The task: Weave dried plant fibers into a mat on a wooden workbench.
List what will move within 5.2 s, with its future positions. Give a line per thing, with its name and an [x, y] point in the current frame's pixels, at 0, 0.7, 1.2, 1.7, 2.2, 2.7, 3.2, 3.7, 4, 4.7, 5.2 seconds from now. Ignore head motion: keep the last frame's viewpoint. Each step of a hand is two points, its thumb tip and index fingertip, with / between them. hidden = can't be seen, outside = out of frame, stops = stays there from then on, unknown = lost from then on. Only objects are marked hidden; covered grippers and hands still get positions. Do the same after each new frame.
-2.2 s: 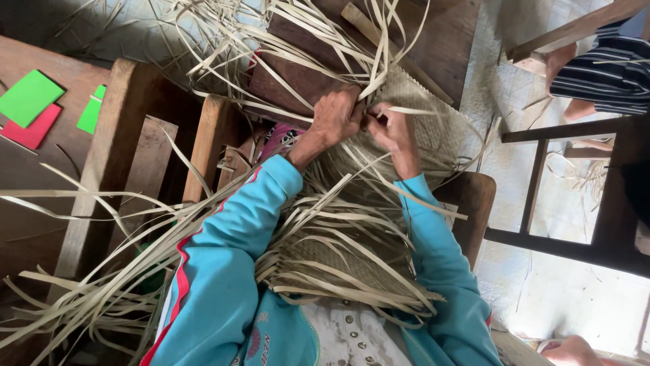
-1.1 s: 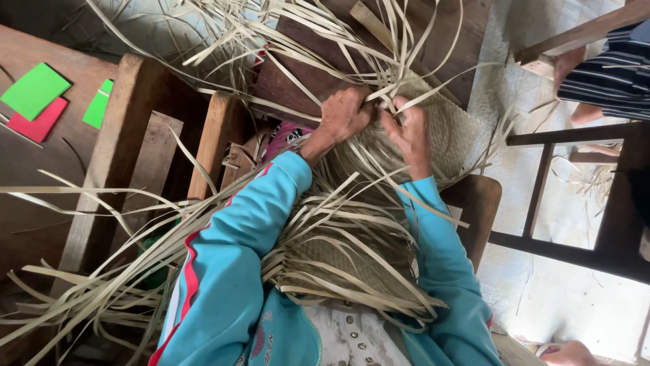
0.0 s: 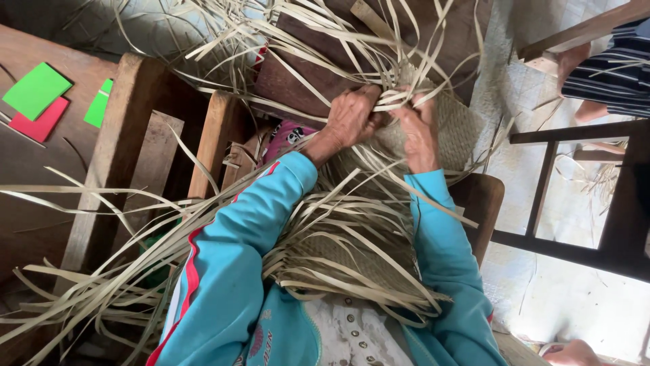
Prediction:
left hand: [376, 114]/[374, 105] [382, 102]/[377, 104] [384, 102]/[378, 101] [381, 87]/[381, 86] [398, 48]/[375, 52] [389, 102]/[383, 94] [389, 99]/[386, 89] [391, 98]/[386, 89] [390, 97]/[387, 91] [391, 97]/[383, 84] [385, 120]/[384, 105]
right hand: [391, 102]/[395, 92] [386, 119]/[388, 108] [389, 131]/[395, 132] [376, 131]/[390, 122] [404, 137]/[409, 148] [456, 136]/[462, 133] [402, 105]/[397, 87] [401, 106]/[394, 89] [404, 107]/[401, 90] [404, 111]/[404, 93] [404, 103]/[404, 95]

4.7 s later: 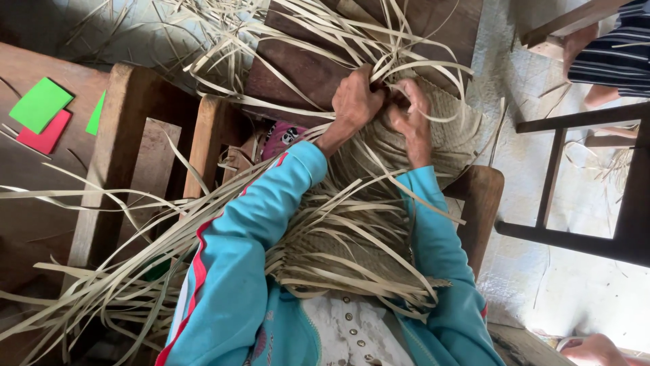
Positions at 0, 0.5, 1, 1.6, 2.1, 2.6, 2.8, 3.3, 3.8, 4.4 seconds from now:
left hand: [380, 94]/[372, 82] [376, 118]/[373, 102] [391, 93]/[381, 85] [407, 112]/[396, 96] [430, 209]/[440, 211] [331, 61]/[294, 21] [381, 100]/[355, 93] [379, 94]/[362, 96] [363, 101]/[367, 97] [371, 98]/[369, 96]
right hand: [392, 108]/[392, 90] [392, 100]/[392, 92] [391, 101]/[391, 89] [396, 102]/[391, 88] [378, 106]/[378, 100] [389, 103]/[391, 92] [390, 104]/[388, 95] [392, 104]/[388, 94] [383, 98]/[381, 90] [379, 107]/[377, 103]

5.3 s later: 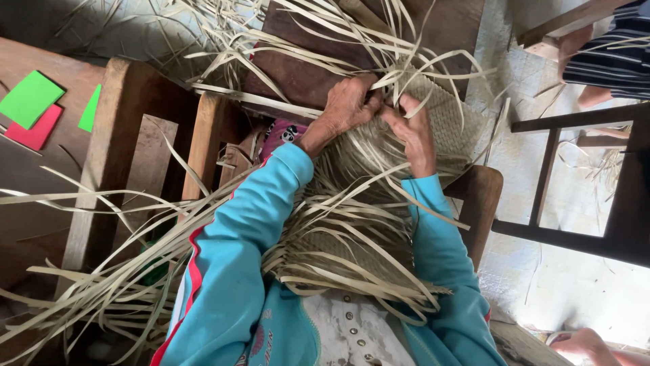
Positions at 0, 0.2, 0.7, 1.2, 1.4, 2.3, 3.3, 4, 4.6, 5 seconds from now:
left hand: [379, 98]/[375, 96] [373, 102]/[372, 98] [378, 107]/[376, 96] [379, 97]/[377, 97] [381, 97]/[378, 95] [382, 106]/[381, 93] [387, 103]/[382, 94] [391, 95]/[386, 91] [390, 98]/[391, 93] [394, 89]/[385, 89]
right hand: [374, 105]/[376, 109] [386, 104]/[391, 98] [388, 88]/[391, 83] [394, 99]/[395, 100] [396, 105]/[401, 106] [407, 83]/[410, 66] [527, 81]/[534, 84] [404, 99]/[399, 95] [400, 96]/[402, 91] [399, 111]/[404, 115]

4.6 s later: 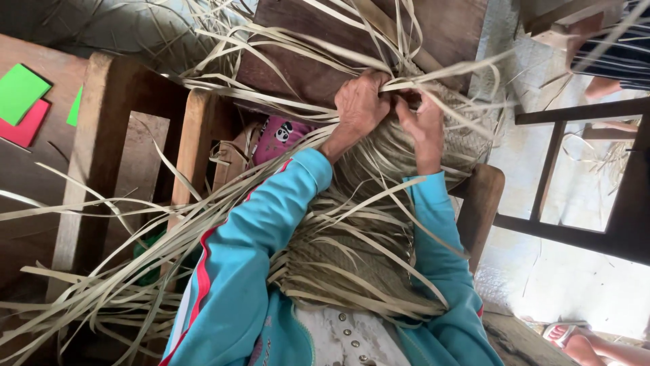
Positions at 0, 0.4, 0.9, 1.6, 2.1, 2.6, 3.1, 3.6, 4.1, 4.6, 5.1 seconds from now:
left hand: [389, 95]/[390, 90] [393, 85]/[383, 84] [393, 90]/[384, 88] [362, 91]/[366, 90] [359, 96]/[367, 88] [364, 92]/[368, 87] [374, 94]/[375, 87] [369, 100]/[376, 92] [377, 99]/[382, 85] [382, 89]/[378, 87] [379, 95]/[381, 82]
right hand: [399, 94]/[401, 89] [397, 113]/[402, 117] [328, 201]/[322, 184] [413, 105]/[407, 93] [382, 89]/[384, 83] [383, 108]/[380, 108] [393, 106]/[394, 108] [391, 110]/[386, 108] [407, 78]/[406, 71] [401, 99]/[400, 93] [396, 105]/[409, 108]

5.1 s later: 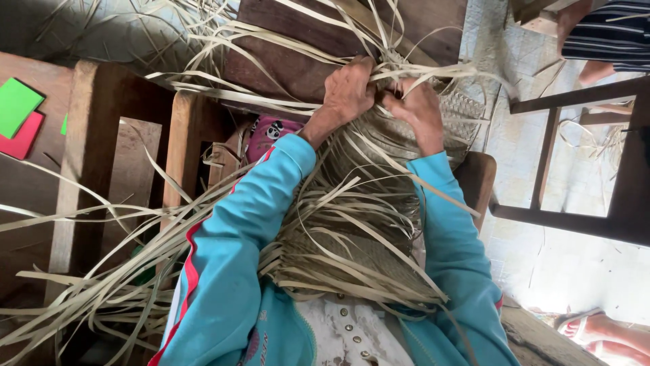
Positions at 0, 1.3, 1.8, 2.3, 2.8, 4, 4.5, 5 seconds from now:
left hand: [367, 87]/[368, 75] [378, 83]/[373, 74] [382, 75]/[373, 73] [380, 75]/[369, 75] [368, 15]/[361, 3] [377, 82]/[365, 92] [378, 73]/[371, 66] [373, 76]/[366, 81]
right hand: [385, 96]/[398, 99] [392, 72]/[398, 61] [394, 82]/[406, 77] [384, 94]/[386, 81] [391, 124]/[392, 104] [397, 80]/[389, 68] [395, 77]/[385, 65] [388, 78]/[389, 71]

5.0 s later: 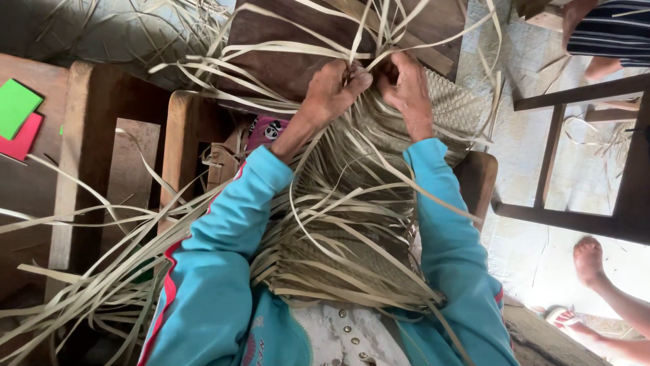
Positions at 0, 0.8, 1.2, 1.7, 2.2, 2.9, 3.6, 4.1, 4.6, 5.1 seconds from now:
left hand: [368, 76]/[361, 81] [400, 108]/[402, 77] [370, 92]/[365, 67] [388, 69]/[379, 57] [435, 92]/[430, 101] [467, 205]/[504, 208] [376, 69]/[377, 60] [356, 75]/[355, 73] [353, 76]/[359, 70] [354, 82]/[362, 73]
right hand: [384, 77]/[385, 71] [397, 76]/[401, 71] [398, 54]/[400, 63] [397, 64]/[396, 67] [383, 86]/[391, 68] [380, 79]/[377, 81] [389, 74]/[391, 62] [391, 73]/[387, 62] [386, 72]/[379, 59] [372, 65]/[370, 65]

